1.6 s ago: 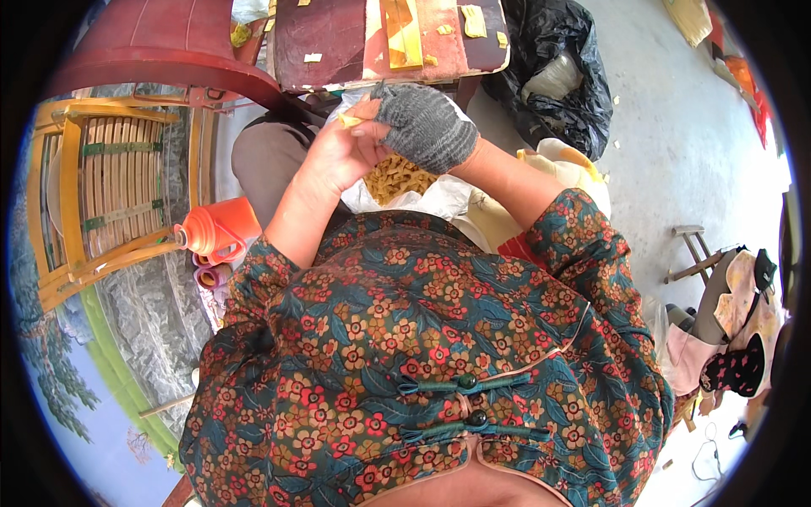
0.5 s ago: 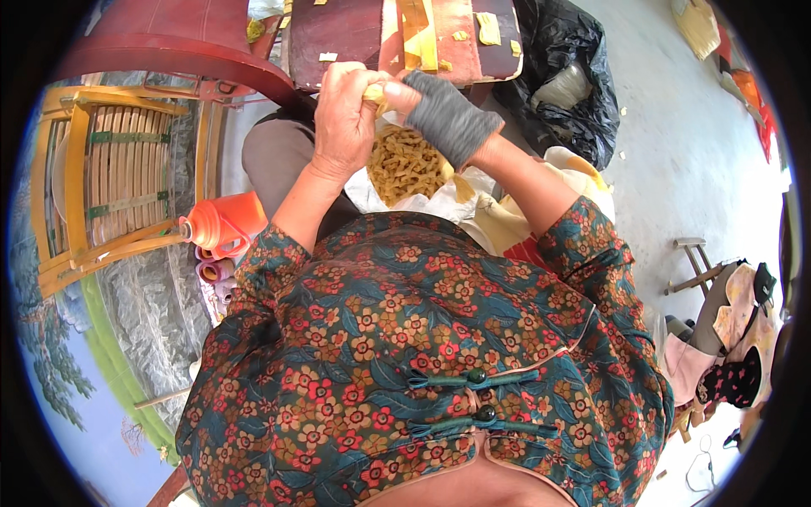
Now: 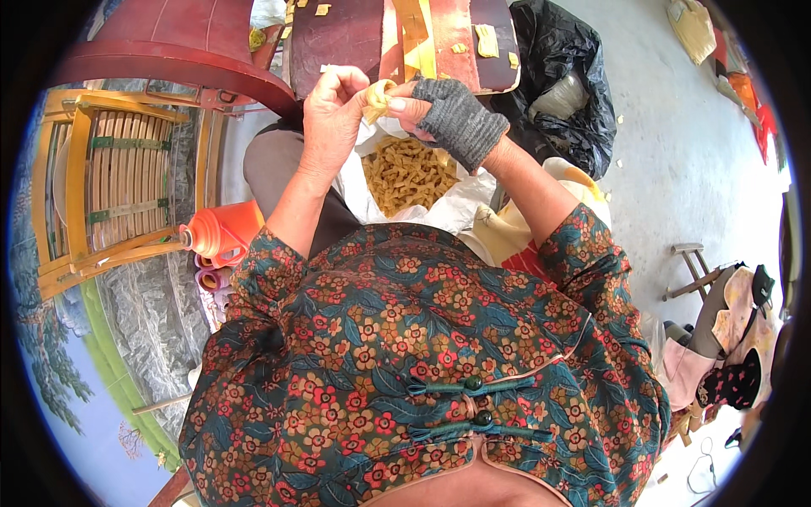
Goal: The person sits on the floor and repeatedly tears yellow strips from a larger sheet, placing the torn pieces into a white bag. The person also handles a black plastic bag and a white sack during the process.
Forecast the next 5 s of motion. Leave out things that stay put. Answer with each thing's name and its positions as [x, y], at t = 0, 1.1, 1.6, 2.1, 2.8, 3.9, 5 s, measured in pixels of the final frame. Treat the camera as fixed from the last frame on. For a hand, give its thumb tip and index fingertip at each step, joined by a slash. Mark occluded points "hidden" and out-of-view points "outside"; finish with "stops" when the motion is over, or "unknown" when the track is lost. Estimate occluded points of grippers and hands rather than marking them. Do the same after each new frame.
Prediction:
knotted yellow strip: [378, 99] [397, 102] [391, 84] [412, 38] [369, 123] [385, 106] [414, 86]
left hand: [373, 87]/[371, 81] [393, 118]/[400, 99] [378, 85]/[382, 74] [394, 37]/[395, 38] [405, 116]/[421, 117] [383, 98]/[387, 87] [386, 90]/[389, 81]
right hand: [390, 104]/[386, 109] [390, 104]/[403, 107] [393, 106]/[401, 93] [423, 54]/[435, 45] [382, 138]/[384, 121] [393, 97]/[392, 118] [442, 40]/[428, 72]

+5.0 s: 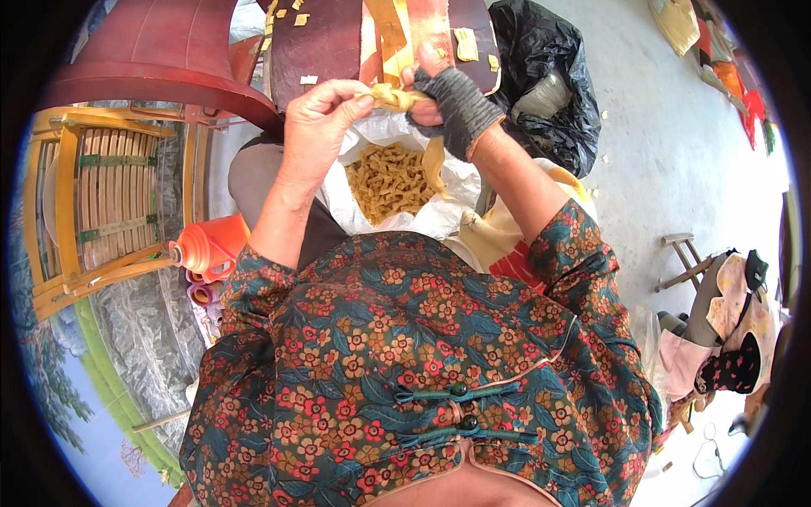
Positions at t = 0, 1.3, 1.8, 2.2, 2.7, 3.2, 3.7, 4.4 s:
knotted yellow strip: [394, 96] [383, 59] [391, 45] [383, 71] [366, 127] [373, 114] [356, 111] [374, 92]
left hand: [366, 102]/[369, 92] [360, 58]/[371, 56] [374, 47]/[376, 51] [385, 106]/[385, 106] [374, 128]/[389, 124] [354, 113]/[365, 97] [352, 110]/[367, 109] [381, 110]/[377, 101]
right hand: [421, 48]/[408, 81] [404, 70]/[413, 70] [406, 43]/[418, 48] [398, 78]/[402, 70] [372, 135]/[372, 129] [385, 95]/[379, 112] [363, 131]/[374, 114] [379, 85]/[393, 98]

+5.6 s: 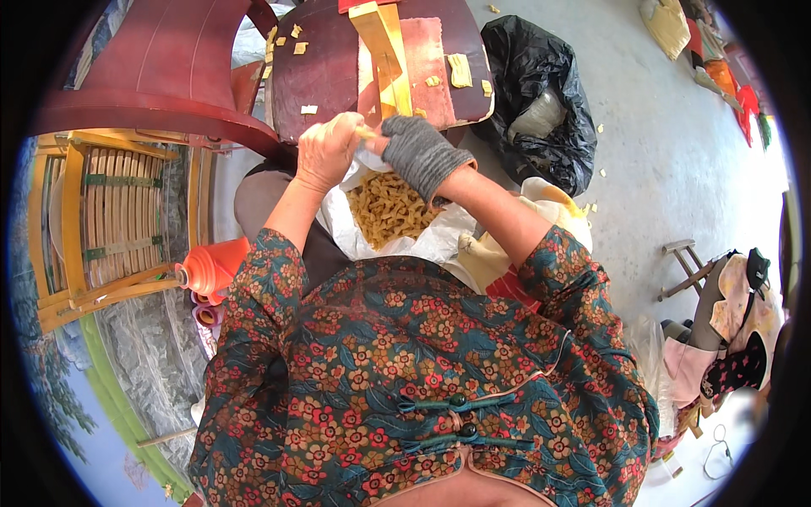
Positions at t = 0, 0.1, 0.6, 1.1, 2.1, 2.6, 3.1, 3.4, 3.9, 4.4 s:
knotted yellow strip: [366, 133] [370, 113] [388, 78] [375, 145] hidden hidden hidden hidden hidden hidden
left hand: [359, 128]/[361, 118] [367, 120]/[373, 112] [369, 81]/[372, 81] [366, 147]/[368, 145] [395, 238]/[397, 232] [416, 236]/[418, 227] [395, 227]/[395, 230] [372, 259]/[368, 259] [361, 218]/[339, 225] [352, 213]/[332, 215]
right hand: [368, 154]/[374, 144] [377, 125]/[388, 131] [400, 72]/[407, 80] [450, 66]/[449, 62] [512, 77]/[510, 83] [492, 93]/[496, 88] [476, 122]/[480, 113] [467, 134]/[476, 125] [448, 210]/[475, 215] [432, 229]/[449, 226]

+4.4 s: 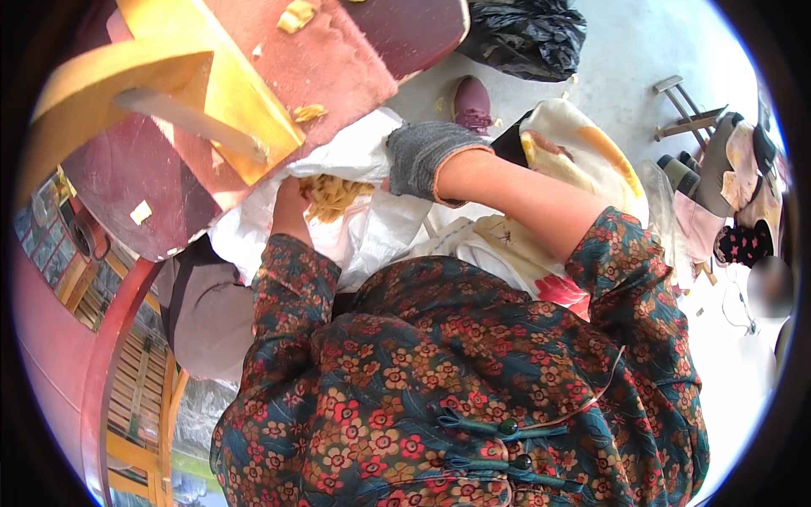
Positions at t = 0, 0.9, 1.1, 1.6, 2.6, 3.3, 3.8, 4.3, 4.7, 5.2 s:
frayed woven sack: outside outside outside outside outside [503, 10] [493, 11] [560, 47] [648, 92] [691, 116]
left hand: [288, 164]/[270, 177] [364, 146]/[350, 136] [374, 142]/[364, 126] [336, 207]/[329, 200] [381, 147]/[390, 138] [455, 55]/[461, 51] [485, 29]/[494, 26] [509, 50]/outside outside outside/[660, 8]
right hand: [390, 187]/[408, 163] [385, 172]/[408, 145] [385, 172]/[406, 144] [384, 167]/[403, 140] [472, 13]/outside [527, 39]/[534, 34] outside [597, 55]/[563, 48] [700, 151]/[677, 102] unknown

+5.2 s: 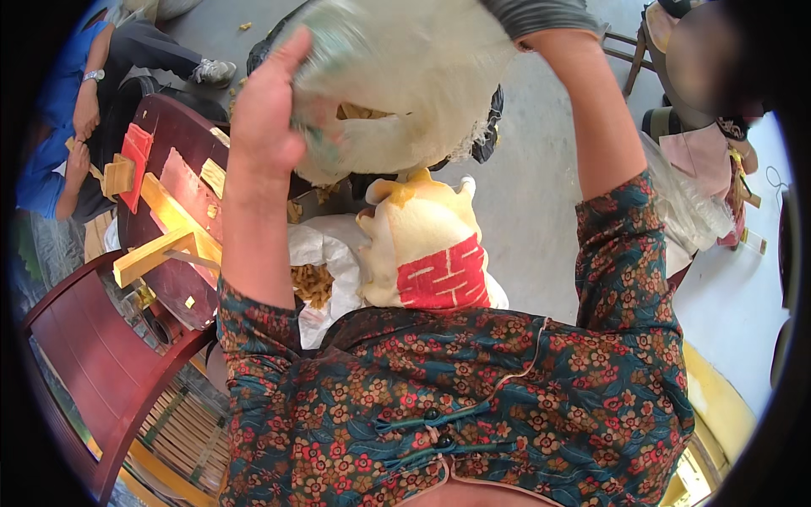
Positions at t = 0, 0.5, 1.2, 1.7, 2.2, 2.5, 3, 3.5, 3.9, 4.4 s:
frayed woven sack: [393, 86] [383, 83] [343, 82] [354, 116] [303, 116] [284, 104] [275, 118] [301, 119] [362, 107] [371, 112]
bundle of yellow strips: hidden hidden hidden hidden hidden hidden hidden hidden [338, 67] [280, 86]
left hand: [314, 44]/[338, 45] [288, 26]/[321, 19] [263, 55]/[313, 40] [254, 101]/[312, 80] [280, 83]/[224, 61] [277, 58]/[212, 33] [300, 79]/[212, 53] [196, 78]/[240, 48] [244, 66]/[258, 57] [224, 130]/[246, 123]

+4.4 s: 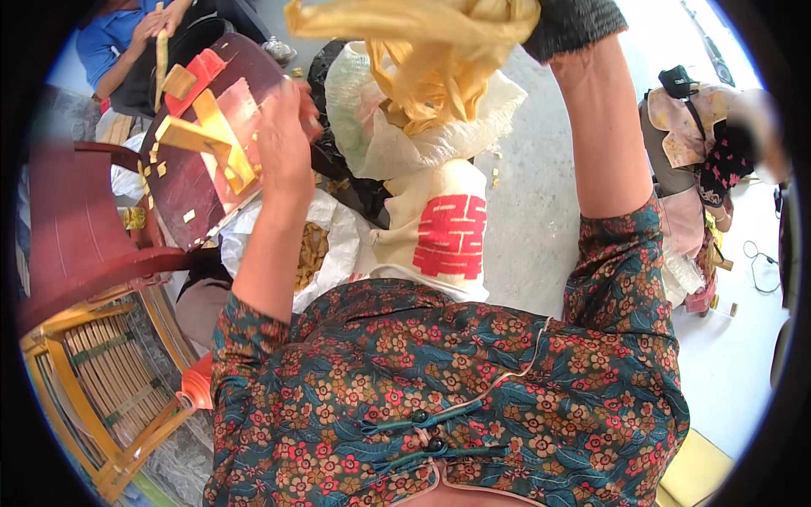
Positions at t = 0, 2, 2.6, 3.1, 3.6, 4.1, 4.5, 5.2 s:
frayed woven sack: [424, 133] [424, 133] [424, 133] [424, 133] [373, 171] [362, 166] [417, 93] [403, 102]
bundle of yellow strips: [424, 53] [243, 287] [280, 290] [312, 259] [290, 281] stops
long yellow strip: hidden hidden hidden hidden hidden [347, 204] [301, 209] [273, 234]
left hand: [292, 84]/[310, 90] [123, 293]/[135, 300] [227, 246]/[212, 240] [315, 256]/[316, 239] [358, 225]/[371, 213] [348, 231]/[339, 219] [253, 266]/[257, 266] [242, 286]/[240, 278]
right hand: [490, 17]/outside [229, 193]/[211, 169] [332, 249]/[326, 225] [375, 207]/[364, 196] [381, 238]/[376, 233] [405, 198]/[405, 191] [503, 35]/[512, 38] [433, 113]/[436, 90]

